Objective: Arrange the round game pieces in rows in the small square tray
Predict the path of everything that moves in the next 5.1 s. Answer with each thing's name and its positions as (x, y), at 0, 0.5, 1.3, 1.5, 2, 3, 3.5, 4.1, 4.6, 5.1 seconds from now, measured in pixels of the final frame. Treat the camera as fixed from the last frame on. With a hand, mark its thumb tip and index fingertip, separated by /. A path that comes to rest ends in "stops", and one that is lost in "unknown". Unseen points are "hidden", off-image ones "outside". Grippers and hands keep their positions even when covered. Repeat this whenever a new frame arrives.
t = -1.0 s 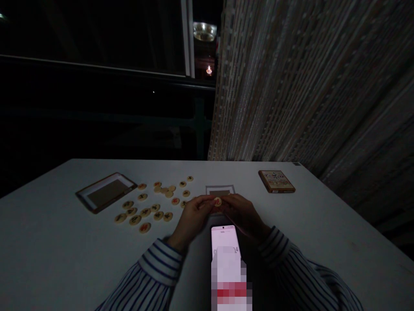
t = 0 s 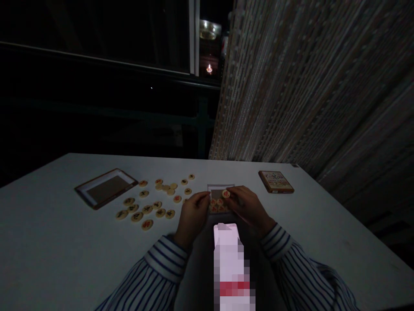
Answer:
round wooden game piece with red character: (226, 194) (231, 186) (225, 192) stops
right hand: (228, 200)/(225, 191) (233, 189)/(230, 185) (227, 194)/(226, 192) (227, 195)/(226, 193) (228, 196)/(226, 193) (228, 195)/(225, 193) (228, 195)/(225, 194) (228, 195)/(225, 194) (230, 193)/(227, 192) (232, 192)/(228, 192)

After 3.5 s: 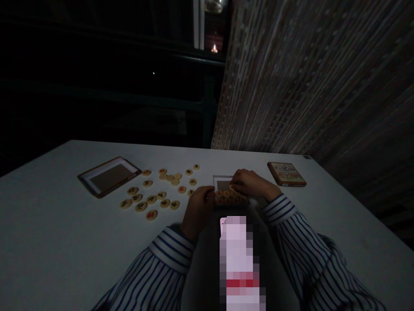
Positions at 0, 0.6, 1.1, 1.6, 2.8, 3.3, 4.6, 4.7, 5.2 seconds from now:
left hand: (212, 193)/(216, 189) (213, 194)/(216, 189) (213, 193)/(216, 189) (213, 193)/(217, 190) (213, 194)/(217, 190) (215, 197)/(218, 191) (184, 180)/(185, 175) (172, 173)/(174, 170) (155, 165)/(160, 163)
right hand: (234, 187)/(231, 185) (234, 187)/(231, 185) (237, 185)/(233, 183) (239, 184)/(234, 184) (243, 179)/(238, 174) (249, 194)/(243, 187) (256, 187)/(251, 182) (256, 186)/(251, 181) (228, 176)/(224, 173)

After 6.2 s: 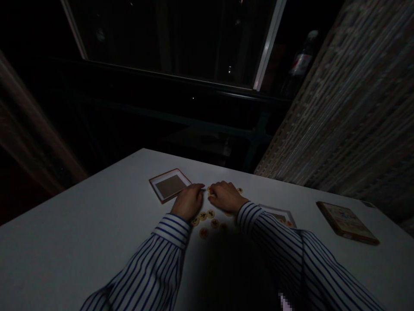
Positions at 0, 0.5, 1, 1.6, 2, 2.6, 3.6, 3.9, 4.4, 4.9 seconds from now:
round wooden game piece with red character: (210, 192) (209, 192) (210, 188) (210, 189) (210, 189) (210, 190) (231, 199) (242, 204) (257, 210) (263, 210)
left hand: (202, 193)/(206, 186) (201, 193)/(206, 187) (205, 193)/(208, 184) (211, 193)/(212, 186) (212, 193)/(213, 186) (212, 193)/(213, 186) (235, 202)/(234, 195) (246, 209)/(245, 199) (260, 215)/(259, 204) (268, 215)/(266, 204)
right hand: (210, 197)/(212, 194) (211, 197)/(211, 195) (212, 189)/(213, 189) (213, 187)/(212, 187) (214, 187)/(211, 187) (220, 187)/(217, 186) (250, 192)/(245, 194) (263, 196)/(256, 195) (274, 204)/(266, 202) (275, 209)/(269, 208)

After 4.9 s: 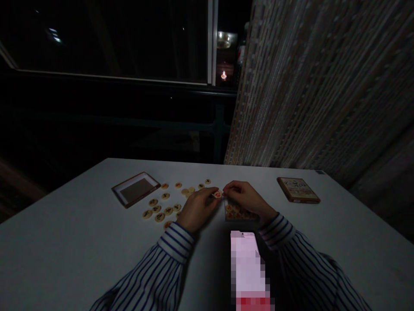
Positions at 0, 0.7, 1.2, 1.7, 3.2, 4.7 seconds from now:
round wooden game piece with red character: (217, 195) (223, 197) stops
left hand: (219, 199)/(220, 190) (224, 201)/(224, 193) (227, 205)/(227, 197) (229, 202)/(226, 196) (222, 197)/(222, 194) (228, 201)/(227, 194)
right hand: (227, 192)/(223, 193) (234, 189)/(231, 190) (230, 197)/(228, 196) (229, 196)/(228, 195) (228, 198)/(225, 196) (229, 199)/(225, 198)

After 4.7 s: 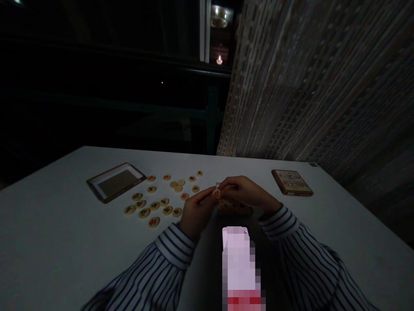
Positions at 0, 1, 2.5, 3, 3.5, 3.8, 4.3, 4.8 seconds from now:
round wooden game piece with red character: (217, 194) (217, 191) (228, 192) stops
left hand: (220, 195)/(219, 188) (214, 192)/(215, 188) (216, 201)/(219, 197) stops
right hand: (220, 194)/(217, 192) (219, 196)/(215, 188) (230, 193)/(228, 192) (230, 194)/(228, 193) stops

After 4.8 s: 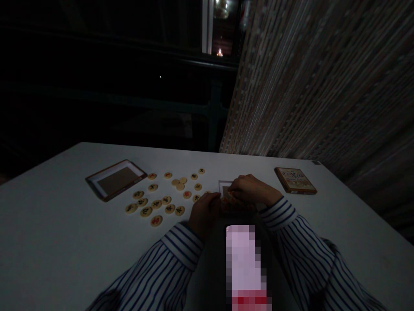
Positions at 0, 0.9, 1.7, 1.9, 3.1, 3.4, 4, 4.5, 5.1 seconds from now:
right hand: (235, 193)/(231, 194) (238, 190)/(231, 191) (242, 190)/(235, 190) (242, 190)/(235, 190) (248, 181)/(242, 180) (258, 194)/(252, 185) (258, 201)/(251, 195) stops

